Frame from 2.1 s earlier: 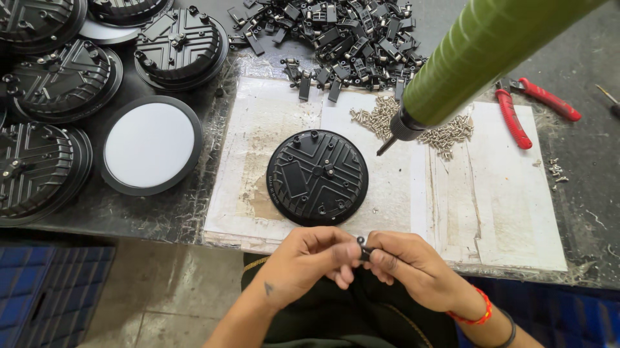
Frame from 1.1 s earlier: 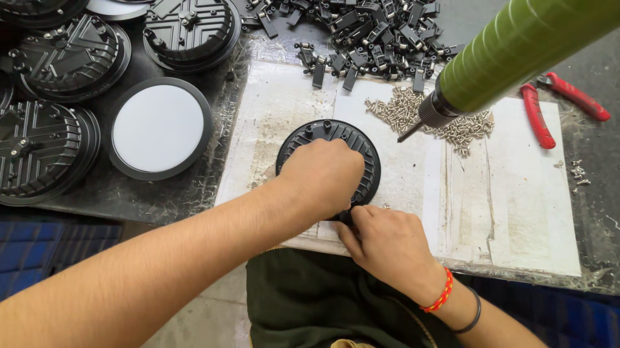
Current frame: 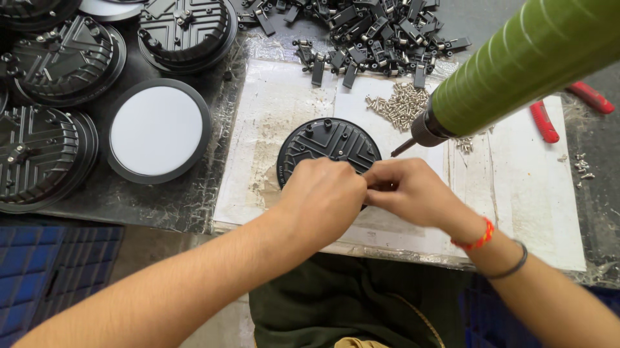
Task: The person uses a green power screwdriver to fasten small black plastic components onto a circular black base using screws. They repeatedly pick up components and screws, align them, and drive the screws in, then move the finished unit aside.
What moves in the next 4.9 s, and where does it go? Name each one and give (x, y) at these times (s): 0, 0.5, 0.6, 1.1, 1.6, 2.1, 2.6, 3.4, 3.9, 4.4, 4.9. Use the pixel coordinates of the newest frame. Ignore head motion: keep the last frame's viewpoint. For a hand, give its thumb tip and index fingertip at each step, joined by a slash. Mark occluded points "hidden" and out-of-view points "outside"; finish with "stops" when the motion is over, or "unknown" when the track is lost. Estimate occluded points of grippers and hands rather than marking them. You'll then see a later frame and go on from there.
green power screwdriver: (513, 60) (513, 60) (513, 60) (513, 60) (513, 60) (513, 60) (554, 68) (550, 128) (550, 131) (537, 123) (533, 97)
black spring clip: hidden (349, 215) (351, 217) (365, 215) (364, 215) hidden hidden hidden hidden hidden hidden
left hand: (352, 197)/(345, 201) (348, 207)/(338, 208) (351, 206)/(340, 208) (364, 205)/(350, 208) (366, 205)/(352, 207) (365, 205)/(353, 206) (366, 206)/(353, 208) (368, 206)/(355, 206) (368, 205)/(357, 206) (358, 199)/(356, 206) (361, 199)/(356, 206)
right hand: (366, 194)/(362, 190) (365, 194)/(361, 192) (399, 166)/(392, 163) (405, 130)/(413, 126) (398, 159)/(399, 149) (383, 207)/(374, 198) (534, 22)/(531, 23) (523, 106)/(550, 88) (525, 109)/(552, 89) (498, 110)/(536, 91) (527, 118)/(519, 90)

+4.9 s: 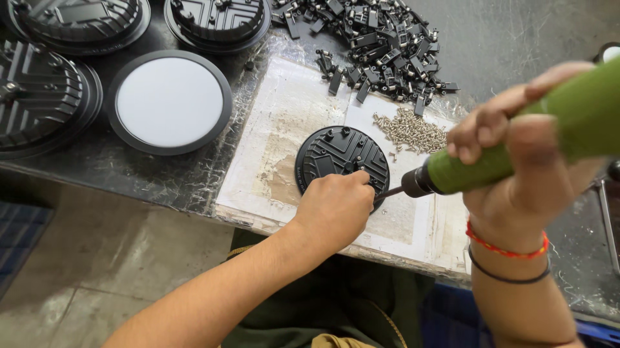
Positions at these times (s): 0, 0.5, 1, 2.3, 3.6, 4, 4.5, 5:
round black plastic base: (342, 169) (342, 169) (342, 169) (344, 170) (356, 178) stops
green power screwdriver: (542, 130) (611, 150) (600, 142) (593, 103) (586, 83) (586, 83) (586, 83) (594, 103)
left hand: (363, 202)/(357, 208) (368, 206)/(358, 209) (369, 208)/(358, 208) (363, 216)/(357, 192) (344, 188)/(335, 168) (344, 187)/(335, 167) unknown
right hand: (548, 142)/(536, 123) outside/(595, 113) outside/(587, 123) outside/(539, 112) (397, 177)/(392, 172) (368, 212)/(363, 205) (371, 209)/(377, 199) (532, 100)/(547, 77)

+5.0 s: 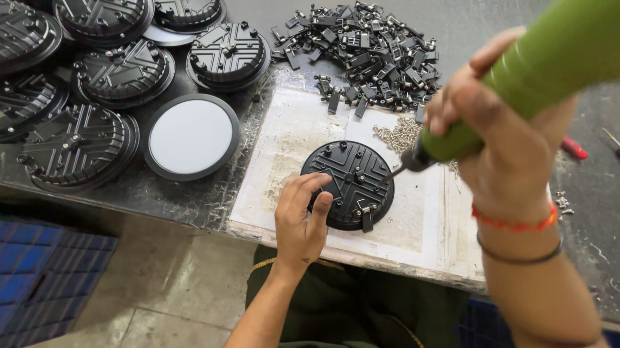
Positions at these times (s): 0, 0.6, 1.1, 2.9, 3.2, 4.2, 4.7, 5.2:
round black plastic base: (347, 185) (345, 185) (343, 183) (337, 166) (337, 166) (337, 205) (342, 204) (346, 190)
green power screwdriver: (523, 82) (522, 156) (515, 147) (455, 84) stops
left hand: (331, 193)/(327, 179) (334, 193)/(330, 179) (334, 190)/(330, 178) outside outside (333, 211)/(297, 175) (322, 206)/(296, 177) (303, 192)/(295, 177)
right hand: (469, 88)/(481, 65) (462, 155)/(484, 146) (439, 151)/(467, 138) (466, 187)/(435, 185) (448, 188)/(425, 187) (409, 193)/(402, 197) (394, 199)/(393, 201) (390, 216)/(393, 215)

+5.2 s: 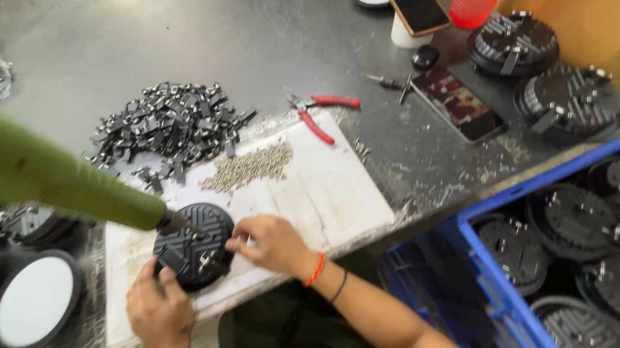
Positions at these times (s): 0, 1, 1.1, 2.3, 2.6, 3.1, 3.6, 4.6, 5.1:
round black plastic base: (195, 246) (171, 242) (170, 241) (149, 257) (173, 261) (161, 255) (154, 254) stops
green power screwdriver: (63, 182) (63, 182) (63, 182) (49, 111) (123, 112) (135, 148) (146, 148) (149, 169) outside
black spring clip: hidden hidden hidden (97, 182) (97, 182) (97, 182) (100, 189) (116, 191) (105, 189)
left hand: (167, 268)/(156, 261) (191, 273)/(159, 252) (193, 271)/(160, 250) (163, 248)/(144, 240) (186, 217)/(192, 210) (186, 206)/(185, 199) (134, 168)/(121, 166) (144, 168)/(134, 165) (135, 166)/(131, 163)
right hand: (228, 246)/(239, 240) (235, 244)/(247, 236) (238, 243)/(248, 237) (80, 180)/(82, 140) (134, 172)/(141, 142) (149, 199)/(157, 169) (156, 197)/(165, 172) (173, 202)/(169, 175) outside

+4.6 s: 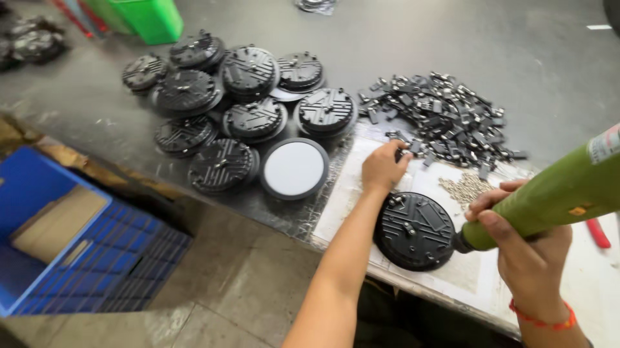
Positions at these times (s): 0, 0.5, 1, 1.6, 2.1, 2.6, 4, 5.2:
green power screwdriver: (552, 198) (591, 142) stops
black spring clip: (401, 153) (404, 149) (394, 151) (408, 261) (444, 275) (442, 277) (432, 276) (424, 260)
left hand: (418, 146)/(409, 137) (420, 142)/(415, 136) (407, 139)/(401, 128) (392, 269)/(392, 253) (427, 276)/(426, 267) (424, 276)/(424, 270) (417, 272)/(415, 278) (415, 251)/(401, 240)
right hand: (492, 216)/(511, 196) outside unknown

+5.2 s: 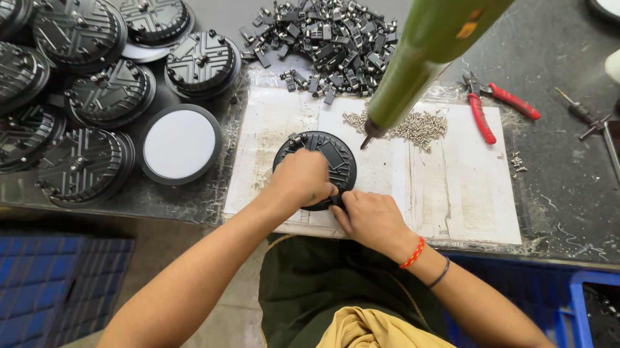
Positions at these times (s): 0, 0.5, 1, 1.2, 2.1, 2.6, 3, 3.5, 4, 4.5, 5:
green power screwdriver: (426, 48) (426, 48) (426, 48) (426, 48) (426, 48) (426, 48) (426, 48) (452, 70) (453, 106) (435, 116) (427, 118)
left hand: (333, 192)/(319, 185) (333, 186)/(330, 183) (337, 201)/(330, 201) (337, 205)/(330, 205) (343, 196)/(337, 194) (345, 196)/(335, 195) stops
right hand: (331, 209)/(350, 206) (348, 183)/(346, 180) (346, 194)/(348, 191) (345, 195)/(343, 190) (373, 158)/(374, 155) (358, 189)/(356, 182) (374, 164)/(383, 157) (406, 87)/(423, 69) (408, 119)/(424, 99) (396, 123)/(416, 102) (381, 128)/(403, 105)

